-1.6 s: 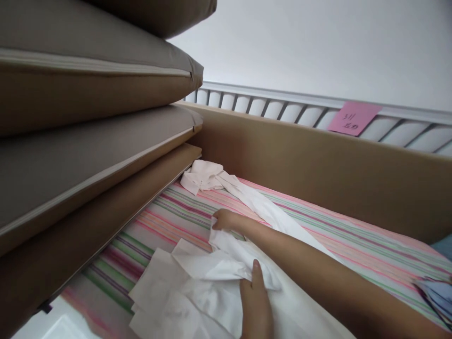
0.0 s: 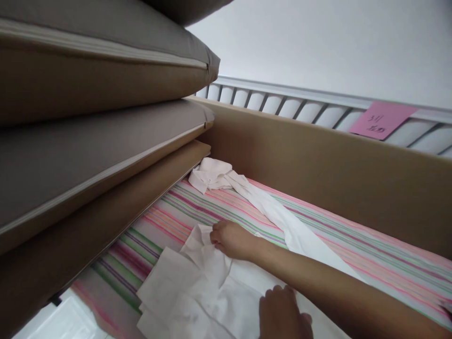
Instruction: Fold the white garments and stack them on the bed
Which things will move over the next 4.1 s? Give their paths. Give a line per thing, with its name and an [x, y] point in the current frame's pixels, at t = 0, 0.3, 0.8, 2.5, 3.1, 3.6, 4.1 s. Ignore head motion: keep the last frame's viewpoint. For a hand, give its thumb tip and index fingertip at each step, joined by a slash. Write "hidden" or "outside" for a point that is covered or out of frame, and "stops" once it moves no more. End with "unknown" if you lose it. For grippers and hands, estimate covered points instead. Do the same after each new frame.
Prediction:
white blouse with neck ties: [233, 287] [240, 296] [237, 299] [235, 268] [270, 281] [304, 321] [295, 316]
left hand: [309, 321]/[292, 292] [312, 335]/[287, 293] [311, 333]/[282, 289] [293, 311]/[296, 302] outside/[296, 303] [254, 311]/[250, 281] [254, 312]/[249, 279]
right hand: [218, 246]/[215, 249] [232, 271]/[228, 275] [228, 282]/[218, 284] [227, 203]/[223, 200] [243, 237]/[237, 220] outside [361, 277]/[359, 271]

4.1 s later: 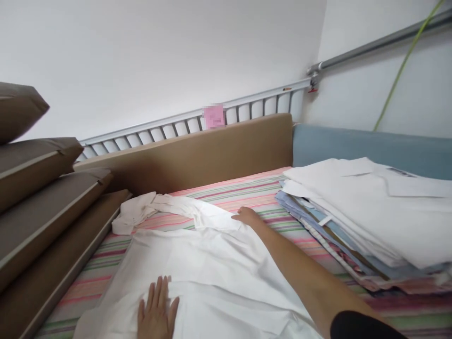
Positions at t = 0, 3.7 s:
white blouse with neck ties: [201, 278] [203, 295]
left hand: [171, 300]/[166, 279] [153, 272]/[150, 260]
right hand: [234, 219]/[237, 214] [249, 249]/[246, 234]

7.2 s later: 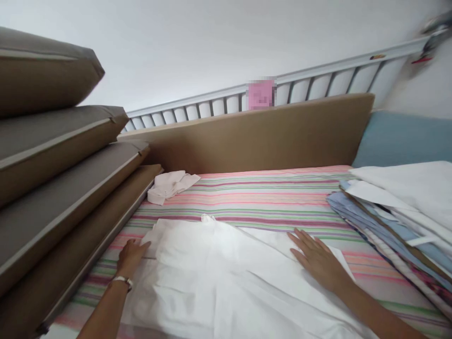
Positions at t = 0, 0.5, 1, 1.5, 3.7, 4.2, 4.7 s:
white blouse with neck ties: [226, 282] [227, 277] [227, 277] [228, 280] [276, 285] [313, 291] [331, 295]
right hand: [291, 251]/[286, 234] [292, 248]/[287, 233] [273, 237]/[271, 238] [263, 264]/[255, 256] [217, 266]/[215, 253] [328, 253]/[315, 248] [372, 277]/[362, 267]

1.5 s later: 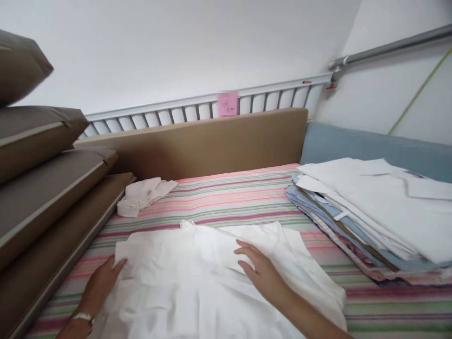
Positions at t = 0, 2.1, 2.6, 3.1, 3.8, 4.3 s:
white blouse with neck ties: [212, 282] [253, 276] [282, 274] [296, 273] [302, 267] [278, 278]
left hand: [127, 258]/[123, 260] [214, 287]/[211, 275] [241, 295]/[227, 275] [272, 290]/[262, 292] [295, 305]/[280, 286] [247, 276]/[251, 264]
right hand: [241, 259]/[234, 253] [200, 272]/[197, 259] [290, 238]/[280, 236] [320, 251]/[314, 245] [250, 255]/[261, 231] [254, 224]/[253, 212]

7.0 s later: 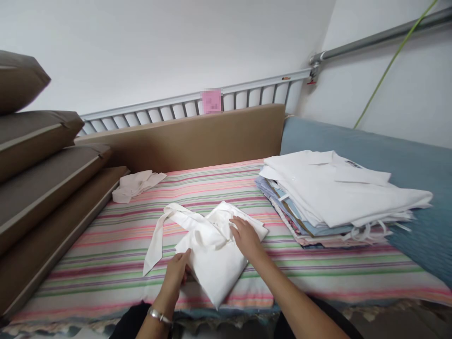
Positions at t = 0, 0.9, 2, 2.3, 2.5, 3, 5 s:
white blouse with neck ties: [218, 250] [216, 248] [225, 248] [225, 250] [224, 250] [224, 249] [270, 216]
left hand: [188, 248]/[187, 262] [167, 224]/[174, 210] [221, 198]/[223, 189] [213, 227]/[210, 219] [196, 243]/[195, 230] [194, 236]/[193, 239] [231, 188]/[227, 187]
right hand: [232, 227]/[229, 220] [231, 235]/[232, 224] [251, 223]/[247, 213] [252, 222]/[248, 214] [240, 227]/[235, 216] [221, 250]/[217, 235] [319, 210]/[304, 194]

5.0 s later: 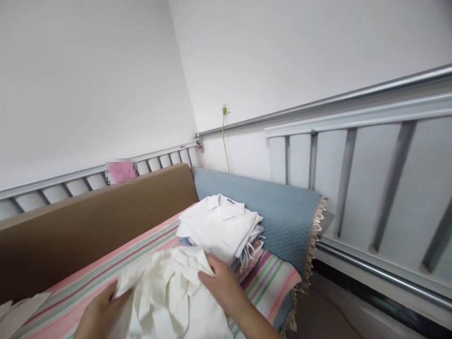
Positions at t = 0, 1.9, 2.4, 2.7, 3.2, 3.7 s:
white blouse with neck ties: [173, 301] [223, 225] [219, 212] [219, 215] [222, 213] hidden
right hand: [202, 273]/[192, 259] [198, 237]/[193, 221] [213, 214]/[209, 203] [212, 215]/[204, 203] [216, 211]/[208, 199] unknown

